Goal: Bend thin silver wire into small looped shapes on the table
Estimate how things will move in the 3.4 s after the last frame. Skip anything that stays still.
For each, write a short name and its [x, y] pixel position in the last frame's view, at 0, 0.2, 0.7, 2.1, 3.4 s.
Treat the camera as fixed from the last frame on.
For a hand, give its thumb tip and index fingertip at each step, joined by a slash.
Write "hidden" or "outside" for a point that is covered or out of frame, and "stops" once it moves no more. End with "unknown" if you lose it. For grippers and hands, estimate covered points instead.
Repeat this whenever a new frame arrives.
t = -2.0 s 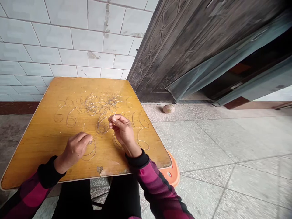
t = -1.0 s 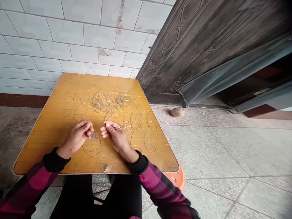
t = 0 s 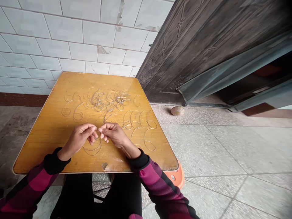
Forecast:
thin silver wire: [98, 129] [98, 130] [92, 121] [96, 125] [94, 124]
right hand: [99, 129]/[100, 133] [98, 129]/[100, 133] [100, 135]/[98, 130] [103, 129]/[101, 130] [100, 131]/[100, 128]

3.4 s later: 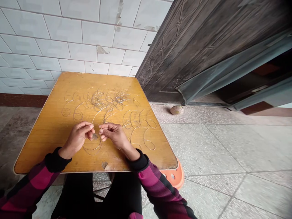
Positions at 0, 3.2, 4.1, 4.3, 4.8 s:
thin silver wire: [93, 150] [98, 144] [105, 130] [107, 123] [107, 134]
left hand: [94, 126]/[93, 128] [86, 162]/[87, 154] [96, 126]/[93, 127] [98, 127]/[94, 127] [106, 137]/[103, 141]
right hand: [100, 130]/[99, 128] [104, 147]/[102, 148] [119, 124]/[116, 121] [117, 123]/[112, 122] [110, 129]/[109, 129]

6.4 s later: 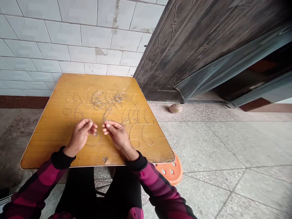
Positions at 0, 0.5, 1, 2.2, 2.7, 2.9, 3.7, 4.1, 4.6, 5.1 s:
thin silver wire: [96, 122] [96, 122] [93, 119] [95, 121] [94, 120] [93, 120] [98, 127] [98, 125] [99, 125] [103, 120]
left hand: [93, 123]/[91, 124] [93, 122]/[92, 123] [92, 122]/[94, 122] [94, 124]/[94, 127] [93, 126]/[93, 128] [93, 126]/[92, 127] [96, 129]/[97, 131] [96, 128]/[96, 130] [95, 125]/[96, 127] [94, 124]/[94, 123]
right hand: [106, 125]/[104, 123] [103, 121]/[99, 118] [99, 122]/[93, 121] [98, 122]/[98, 124] [99, 125]/[100, 128] [100, 125]/[100, 128] [97, 130]/[97, 124] [99, 127]/[99, 124] [100, 125]/[100, 126] [106, 120]/[106, 122]

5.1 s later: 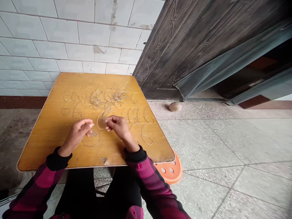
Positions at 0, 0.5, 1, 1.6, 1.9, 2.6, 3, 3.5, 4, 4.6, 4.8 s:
thin silver wire: [91, 145] [91, 145] [91, 145] [89, 147] [89, 146] [92, 126] [95, 125] [106, 146] [109, 128] [98, 106] [87, 112]
left hand: [92, 124]/[93, 123] [91, 124]/[91, 123] [82, 133]/[81, 137] [82, 132]/[83, 135] [84, 130]/[84, 134] [84, 121]/[85, 124] [88, 126]/[88, 129] [98, 135]/[96, 139] [101, 142]/[97, 146] [89, 124]/[88, 126] [88, 122]/[86, 123]
right hand: [105, 120]/[105, 122] [110, 120]/[109, 121] [99, 133]/[98, 133] [97, 134]/[97, 134] [96, 133]/[97, 133] [101, 128]/[98, 126] [106, 122]/[100, 123] [98, 127]/[99, 129] [117, 115]/[118, 117] [118, 113]/[118, 111] [100, 125]/[99, 121]

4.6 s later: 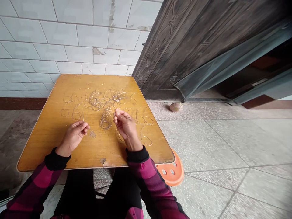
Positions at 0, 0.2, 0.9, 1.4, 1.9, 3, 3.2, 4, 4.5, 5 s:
thin silver wire: [95, 106] [85, 113] [88, 117] [92, 126] [93, 128] [93, 134] [92, 129] [91, 126] [90, 125] [87, 123]
left hand: [87, 125]/[86, 126] [86, 122]/[84, 124] [88, 123]/[89, 123] [90, 126]/[91, 123] [91, 127]/[92, 123] [91, 127]/[91, 131] [89, 125]/[89, 129] [88, 124]/[88, 122] [88, 125]/[89, 122] [87, 124]/[87, 126]
right hand: [116, 114]/[116, 111] [98, 126]/[98, 122] [99, 123]/[99, 120] [96, 126]/[95, 125] [95, 126]/[94, 127] [95, 127]/[96, 128] [95, 129]/[95, 127] [97, 125]/[96, 125] [95, 127]/[94, 127] [93, 132]/[92, 123]

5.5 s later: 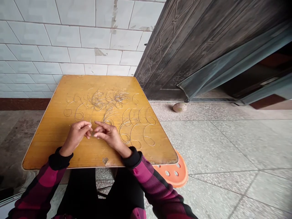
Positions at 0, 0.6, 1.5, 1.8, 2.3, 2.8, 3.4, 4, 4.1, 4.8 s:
thin silver wire: [91, 123] [90, 123] [107, 119] hidden hidden hidden hidden hidden hidden hidden
bunch of looped silver wires: [108, 116] [108, 116] [108, 116] [111, 121] [109, 121] [100, 127] [79, 112] stops
looped silver wire: [149, 136] [149, 136] [149, 136] [149, 136] [149, 136] [149, 136] [149, 136] [149, 136] [149, 136] [141, 139]
left hand: [92, 125]/[92, 128] [91, 125]/[91, 127] [104, 122]/[104, 124] [105, 120]/[103, 121] [106, 117]/[107, 115] [96, 119]/[98, 120] [75, 109]/[74, 108] [121, 127]/[119, 129] [123, 127]/[119, 129] [120, 127]/[117, 130]
right hand: [95, 135]/[93, 122] [95, 132]/[96, 123] [113, 160]/[109, 155] [117, 162]/[112, 159] [117, 164]/[112, 162] [119, 165]/[113, 164] [115, 164]/[110, 162] [156, 141]/[152, 139] [156, 142]/[152, 140] [144, 145]/[143, 145]

